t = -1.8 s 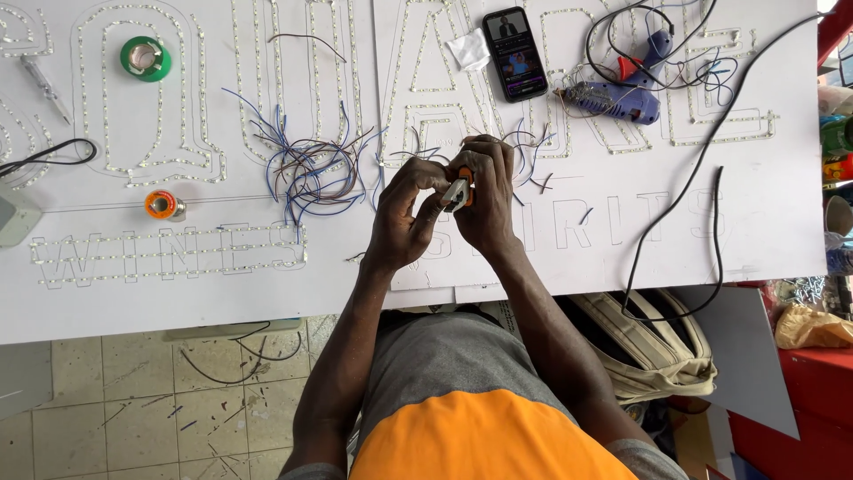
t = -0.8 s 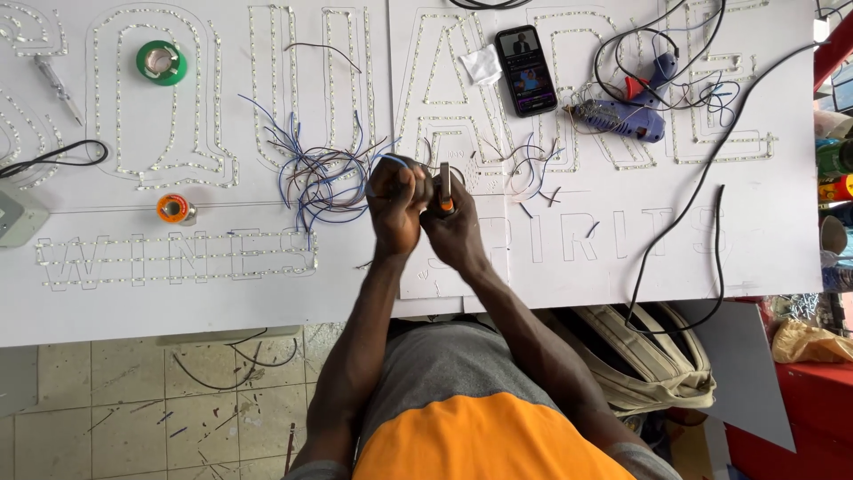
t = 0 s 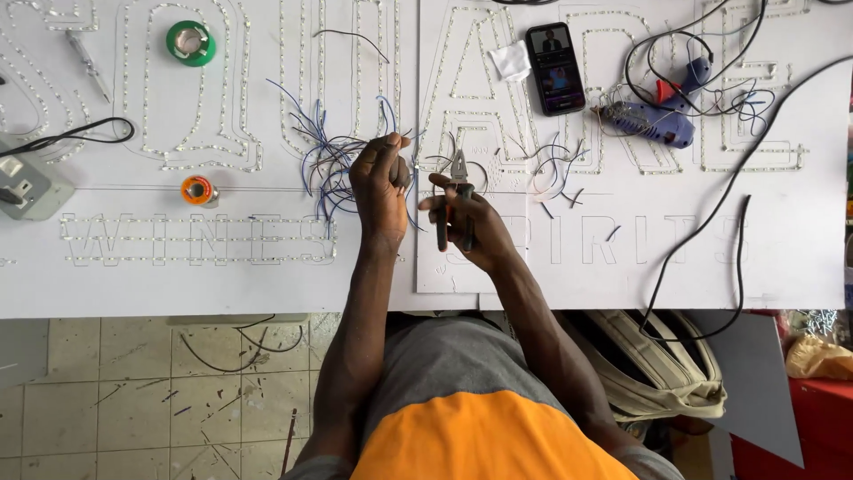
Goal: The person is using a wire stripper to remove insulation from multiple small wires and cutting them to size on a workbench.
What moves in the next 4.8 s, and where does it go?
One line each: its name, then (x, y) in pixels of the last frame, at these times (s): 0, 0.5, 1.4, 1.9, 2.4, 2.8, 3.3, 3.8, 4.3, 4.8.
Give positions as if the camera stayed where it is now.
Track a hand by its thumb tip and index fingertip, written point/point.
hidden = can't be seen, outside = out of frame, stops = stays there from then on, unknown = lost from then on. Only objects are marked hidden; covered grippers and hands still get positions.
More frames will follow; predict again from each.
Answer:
orange and black pliers: (457, 193) (458, 176) (467, 173) (459, 175) (464, 178) (448, 185) (491, 193) (545, 225) (502, 217) (476, 234)
short blue wire: (389, 117) (427, 158) (405, 164) (421, 166) (428, 159) (406, 154) (383, 122) (555, 150) hidden hidden
left hand: (394, 138)/(406, 143) (429, 170)/(431, 178) (413, 171)/(413, 175) (448, 171)/(447, 169) (444, 168)/(454, 167) (410, 157)/(428, 167) (363, 136)/(372, 147) (551, 137)/(545, 148) (493, 165)/(499, 178) (460, 177)/(468, 182)
right hand: (448, 195)/(434, 176) (443, 208)/(440, 168) (454, 195)/(453, 178) (445, 204)/(448, 190) (447, 201)/(451, 184) (445, 212)/(442, 192) (468, 190)/(493, 173) (520, 222)/(543, 207) (481, 234)/(482, 203) (476, 258)/(461, 228)

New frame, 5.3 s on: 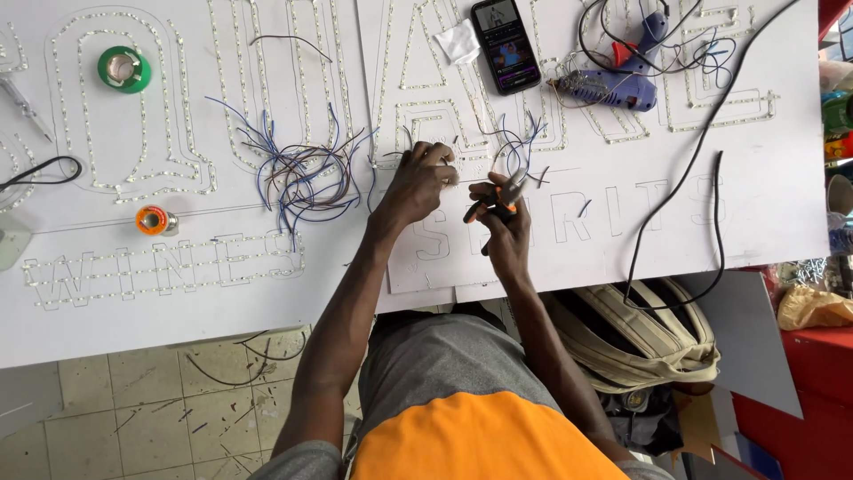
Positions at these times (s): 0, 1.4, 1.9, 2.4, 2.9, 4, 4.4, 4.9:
orange and black pliers: (498, 201) (431, 181) (434, 178) (414, 171) (441, 183) (433, 157) (435, 161) (426, 189)
curved dark wire: (441, 160) (398, 229) (393, 227) (416, 162) (299, 116) (394, 177) (376, 183) (402, 157)
left hand: (440, 185)/(449, 186) (417, 186)/(415, 186) (398, 185)/(413, 185) (388, 179)/(399, 175) (328, 146)/(335, 151) (410, 173)/(409, 183) (395, 176)/(378, 168) (410, 160)/(416, 167)
right hand: (479, 215)/(487, 176) (412, 171)/(426, 161) (417, 173)/(427, 169) (392, 201)/(395, 184) (419, 181)/(432, 167) (419, 176)/(421, 148) (418, 177)/(418, 162) (404, 207)/(402, 175)

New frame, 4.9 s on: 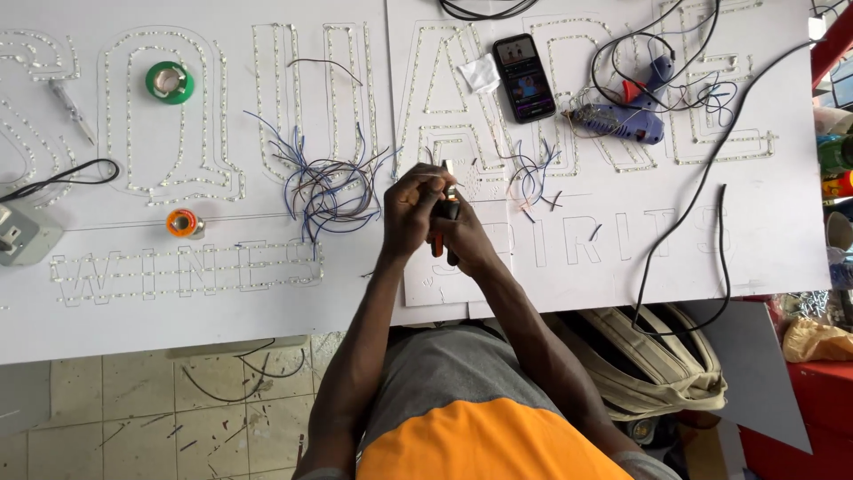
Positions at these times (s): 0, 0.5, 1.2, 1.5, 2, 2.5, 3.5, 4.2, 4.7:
orange and black pliers: (446, 207) (477, 213) (520, 217) (463, 212) (457, 219) (477, 208) (475, 192) stops
curved dark wire: (433, 173) (400, 147) (529, 163) hidden hidden hidden hidden hidden hidden
short brown wire: (430, 165) (430, 165) (430, 165) (430, 165) (430, 165) (428, 151) (455, 165) (460, 200) (460, 195)
left hand: (438, 177)/(443, 185) (417, 149)/(423, 157) (521, 153)/(525, 162) (480, 193)/(484, 180) (396, 121)/(355, 100) (432, 161)/(430, 161) (450, 162)/(456, 158) (470, 198)/(474, 198) (460, 191)/(464, 202)
right hand: (425, 222)/(425, 192) (455, 208)/(472, 190) (496, 219)/(510, 200) (446, 244)/(442, 219) (455, 243)/(439, 214) (467, 226)/(462, 197) (461, 207)/(464, 173) (457, 199)/(478, 178) (462, 191)/(470, 189)

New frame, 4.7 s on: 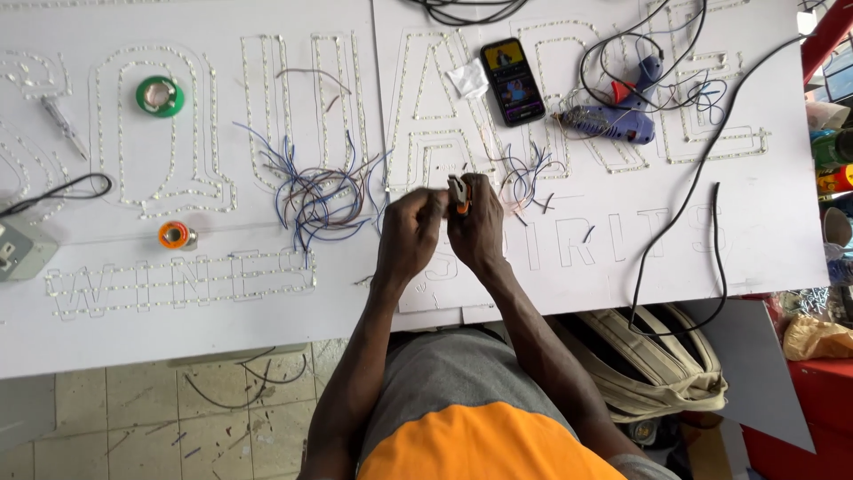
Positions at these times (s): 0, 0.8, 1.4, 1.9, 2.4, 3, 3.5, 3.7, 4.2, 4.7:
orange and black pliers: (461, 195) (419, 193) (396, 216) (415, 187) (418, 192) (418, 195) (426, 213) (415, 203) (442, 202) (442, 226)
short brown wire: (446, 193) (390, 168) (328, 174) (376, 168) (391, 189) (389, 190) (401, 188) (374, 181) (339, 167) hidden
left hand: (445, 189)/(450, 200) (381, 168)/(391, 171) (327, 179)/(332, 180) (378, 173)/(383, 167) (400, 191)/(404, 193) (399, 190)/(390, 184) (406, 192)/(413, 188) (390, 193)/(395, 196) (351, 173)/(357, 174) (447, 150)/(454, 146)
right hand: (450, 189)/(458, 187) (406, 223)/(404, 205) (382, 219)/(381, 197) (403, 213)/(399, 179) (416, 212)/(413, 176) (410, 211)/(416, 196) (401, 228)/(406, 211) (401, 243)/(398, 217) (416, 211)/(438, 191) (426, 226)/(422, 218)

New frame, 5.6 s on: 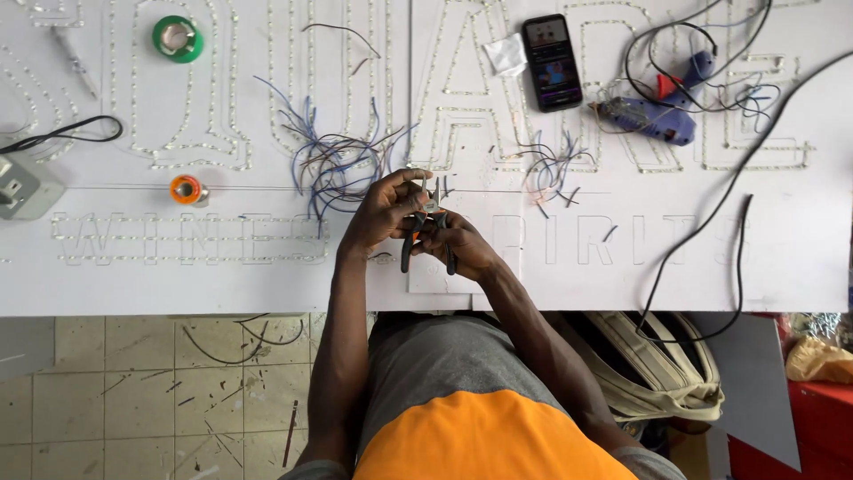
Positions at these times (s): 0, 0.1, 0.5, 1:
orange and black pliers: (432, 223) (421, 221) (445, 204) (477, 206)
left hand: (428, 194)/(430, 176) (421, 201)/(420, 176) (398, 145)/(401, 133) (400, 111)/(400, 109)
right hand: (425, 247)/(411, 215) (414, 247)/(398, 216) (434, 219)/(426, 184) (454, 210)/(453, 198)

